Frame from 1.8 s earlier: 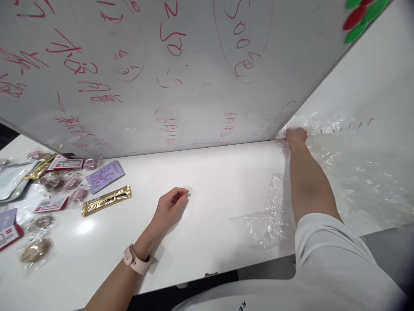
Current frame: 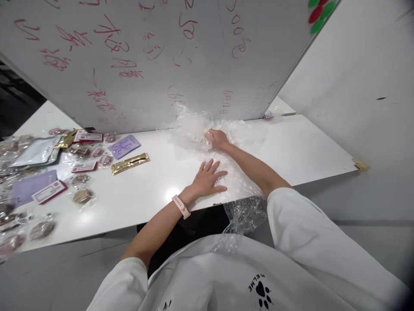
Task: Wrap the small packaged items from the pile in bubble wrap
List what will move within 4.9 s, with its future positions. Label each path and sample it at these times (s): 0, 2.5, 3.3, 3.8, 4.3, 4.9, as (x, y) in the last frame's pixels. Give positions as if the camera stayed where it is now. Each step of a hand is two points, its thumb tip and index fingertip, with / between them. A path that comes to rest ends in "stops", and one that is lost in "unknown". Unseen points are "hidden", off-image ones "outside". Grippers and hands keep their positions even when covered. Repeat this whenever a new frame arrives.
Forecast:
clear plastic wrap sheet: (236, 186) (170, 188) (169, 180) (182, 206) stops
purple packet: (124, 146) (124, 146) (132, 148) (176, 170) (194, 190) (189, 195)
purple packet: (32, 187) (43, 187) (129, 147) (175, 165) (193, 181) (190, 189)
heap of clear plastic sheets: (213, 136) (251, 137) stops
left hand: (228, 190)/(228, 174) (39, 171)/(17, 181) (127, 146)/(126, 145) (177, 161)/(171, 162) (198, 179)/(190, 179) (172, 284)/(168, 294)
right hand: (206, 135)/(208, 139) (183, 173)/(179, 166) (182, 175)/(179, 165) (193, 159)/(186, 153) (196, 157)/(189, 153) (243, 183)/(242, 192)

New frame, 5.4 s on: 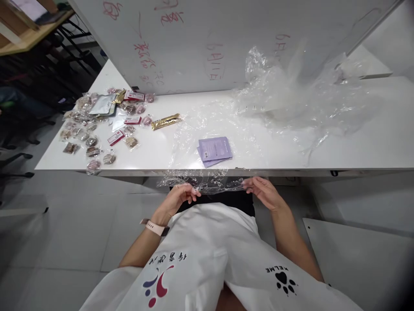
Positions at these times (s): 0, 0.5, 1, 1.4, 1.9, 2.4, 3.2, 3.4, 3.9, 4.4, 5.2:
clear plastic wrap sheet: (210, 151) (204, 137) (206, 135) (206, 136) (208, 139) (215, 138) (191, 138) (191, 141) (206, 139) (210, 132) (254, 127)
purple packet: (213, 154) (215, 147) (212, 146) (212, 146) (214, 146) (213, 148) (210, 149) (210, 150) (211, 153) (212, 135) (253, 131)
purple packet: (215, 149) (215, 144) (212, 143) (211, 145) (214, 145) (213, 147) (209, 148) (210, 149) (211, 151) (211, 134) (253, 130)
left hand: (195, 185)/(195, 194) (212, 157)/(212, 139) (209, 158)/(207, 136) (203, 148)/(198, 143) (212, 148)/(209, 136) (211, 156)/(217, 145) (188, 171)/(185, 162) (186, 163)/(175, 150) (211, 164)/(212, 142) (204, 125)/(200, 127) (238, 108)/(237, 112)
right hand: (251, 178)/(248, 184) (233, 132)/(226, 128) (222, 154)/(217, 137) (226, 146)/(222, 147) (222, 139)/(231, 146) (270, 144)/(275, 157) (208, 156)/(199, 146) (207, 159)/(199, 146) (213, 161)/(205, 150) (218, 124)/(216, 125) (273, 118)/(276, 130)

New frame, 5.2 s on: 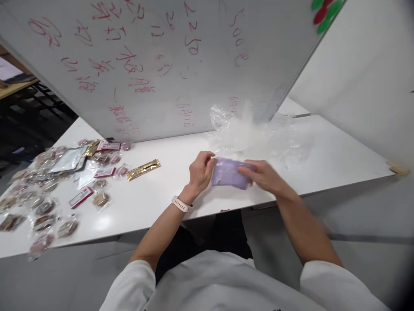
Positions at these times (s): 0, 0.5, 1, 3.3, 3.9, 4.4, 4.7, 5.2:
clear plastic wrap sheet: (230, 173) (320, 96) hidden hidden (274, 121) stops
purple packet: (230, 173) (322, 93) hidden hidden hidden hidden hidden hidden
purple packet: (230, 173) (320, 96) hidden hidden (274, 121) stops
clear plastic sheet with black marks: hidden (234, 144) (234, 144) (194, 150) (186, 188) (192, 187) stops
red and white packet: (81, 197) (81, 197) (81, 197) (81, 197) (83, 197) (76, 178) (111, 167) (112, 170)
red and white packet: (104, 173) (104, 173) (104, 173) (104, 173) (104, 173) (104, 173) (104, 173) (113, 173)
left hand: (211, 158)/(212, 160) (205, 160)/(206, 159) (206, 160)/(207, 161) (130, 179)/(160, 170) (80, 204)/(80, 196) (83, 185)/(73, 174) (109, 174)/(111, 168) (108, 177)/(109, 168)
right hand: (243, 165)/(248, 173) (328, 100)/(329, 98) unknown

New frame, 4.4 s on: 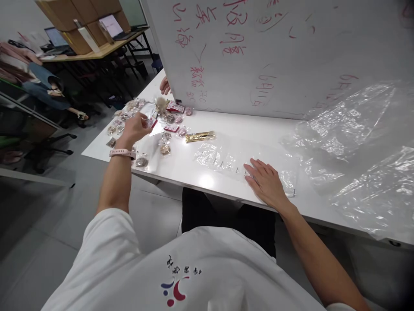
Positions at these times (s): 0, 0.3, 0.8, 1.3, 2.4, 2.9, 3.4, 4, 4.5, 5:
clear plastic sheet with black marks: (239, 166) (239, 166) (239, 166) (239, 166) (249, 172) (234, 169) (228, 166) (228, 166) (229, 167) (224, 170)
red and white packet: (150, 124) (174, 123) (173, 126) (246, 170) (248, 169) (241, 169) hidden hidden hidden hidden
red and white packet: (171, 128) (171, 128) (174, 129) (246, 171) (248, 171) hidden hidden hidden hidden hidden
left hand: (154, 131)/(150, 120) (172, 128)/(174, 123) (170, 131)/(172, 124) (240, 172)/(239, 167) (254, 176)/(248, 168) (238, 175)/(240, 162) (207, 166)/(204, 172) (216, 164)/(210, 171) (208, 166)/(204, 167) (201, 191)/(200, 194)
right hand: (248, 176)/(245, 166) (248, 176)/(245, 166) (248, 177)/(244, 166) (253, 185)/(248, 173) (287, 173)/(290, 161) (264, 167)/(268, 146) (244, 172)/(238, 172) (244, 172)/(238, 173) (245, 173)/(234, 168) (245, 177)/(235, 173)

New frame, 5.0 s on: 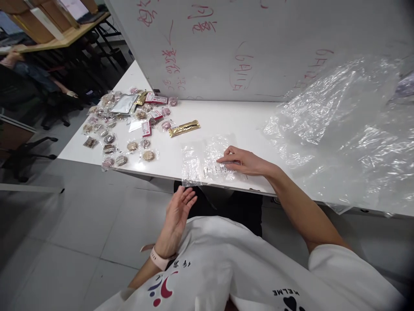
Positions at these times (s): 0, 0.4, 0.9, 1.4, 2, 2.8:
clear plastic sheet with black marks: (207, 161) (216, 156) (233, 158) (235, 159) (232, 164) (228, 157)
red and white packet: hidden hidden (240, 161) hidden hidden (227, 161)
left hand: (183, 184)/(184, 187) (208, 163)/(215, 168) (232, 167)/(236, 161) (233, 176)/(238, 169) (223, 188)/(233, 164) (228, 151)/(221, 144)
right hand: (225, 166)/(217, 163) (226, 168)/(225, 166) (237, 163)/(239, 162) (250, 166)/(233, 157) (234, 187)/(233, 164) (235, 152)/(238, 157)

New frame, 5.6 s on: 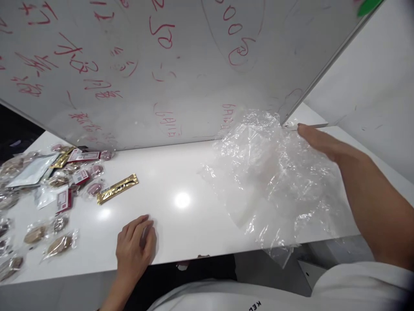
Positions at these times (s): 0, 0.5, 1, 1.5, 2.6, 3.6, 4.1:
clear plastic wrap sheet: (259, 190) (217, 181) (208, 198) (185, 217) (166, 222) (171, 226) (171, 226)
heap of clear plastic sheets: (281, 177) (238, 169) (247, 157) stops
left hand: (150, 229)/(152, 223) (152, 229)/(154, 224) (162, 238)/(160, 216) (158, 251)/(168, 222) (120, 217)/(122, 201) (67, 174)/(70, 174) unknown
right hand: (295, 129)/(299, 126) (212, 181)/(221, 167) (236, 226)/(250, 213) (168, 307)/outside (161, 231)/(158, 209) (166, 228)/(160, 211) (165, 228)/(160, 210)

